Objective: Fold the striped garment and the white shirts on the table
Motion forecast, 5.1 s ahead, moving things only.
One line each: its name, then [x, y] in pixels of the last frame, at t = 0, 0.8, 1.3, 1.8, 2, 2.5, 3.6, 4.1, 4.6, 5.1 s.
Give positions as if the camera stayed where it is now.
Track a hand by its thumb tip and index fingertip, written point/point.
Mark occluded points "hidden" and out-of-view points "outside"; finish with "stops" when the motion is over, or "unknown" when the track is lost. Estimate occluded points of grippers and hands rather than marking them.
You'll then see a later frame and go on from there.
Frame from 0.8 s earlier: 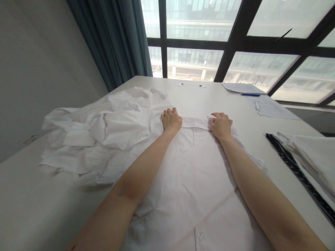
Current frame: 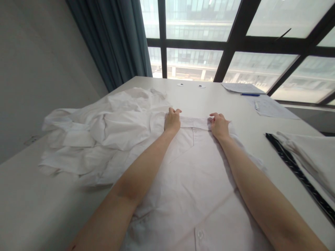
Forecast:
white collared long-sleeve shirt: [193, 190] [192, 189] [193, 190] [193, 190] [193, 191] [192, 189] [188, 191] [187, 207] [187, 207] [187, 211]
left hand: [176, 117]/[181, 112] [191, 124]/[187, 115] [197, 127]/[199, 119] [201, 131]/[205, 126] [199, 127]/[202, 121] [199, 127]/[194, 117] [107, 115]/[106, 116] [150, 162]/[158, 155] [148, 140]/[147, 140] [145, 167]/[162, 150]
right hand: [214, 119]/[210, 115] [203, 123]/[202, 117] [214, 120]/[210, 114] [212, 121]/[208, 117] [215, 121]/[210, 115] [205, 122]/[199, 119] [207, 122]/[201, 121] [202, 174]/[193, 164] [181, 190]/[179, 155] [211, 177]/[205, 163]

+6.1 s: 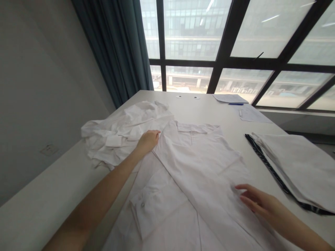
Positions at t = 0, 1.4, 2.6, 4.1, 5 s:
left hand: [157, 135]/[160, 133] [154, 137]/[158, 135] [170, 127]/[172, 126] [169, 126]/[172, 123] [178, 134]/[176, 129]

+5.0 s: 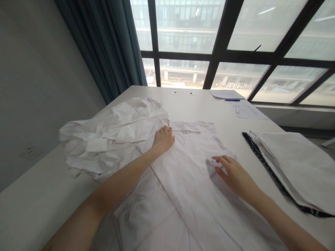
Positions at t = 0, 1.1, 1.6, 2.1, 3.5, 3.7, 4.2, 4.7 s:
left hand: [172, 135]/[171, 129] [159, 125]/[161, 120] [166, 131]/[163, 124] [165, 130]/[165, 128] [165, 158]/[171, 150] [169, 158]/[174, 149] [162, 152]/[162, 141] [159, 150]/[162, 143]
right hand: [216, 167]/[210, 160] [203, 144]/[199, 141] [195, 170]/[190, 159] [228, 207]/[224, 199] [185, 206]/[175, 195] [180, 210]/[170, 195] [180, 211]/[170, 195] [207, 180]/[203, 171]

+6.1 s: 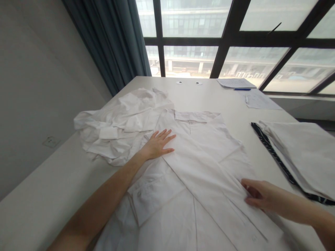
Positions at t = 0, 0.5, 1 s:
right hand: [247, 200]/[251, 202] [201, 194]/[190, 180] [203, 214]/[190, 191]

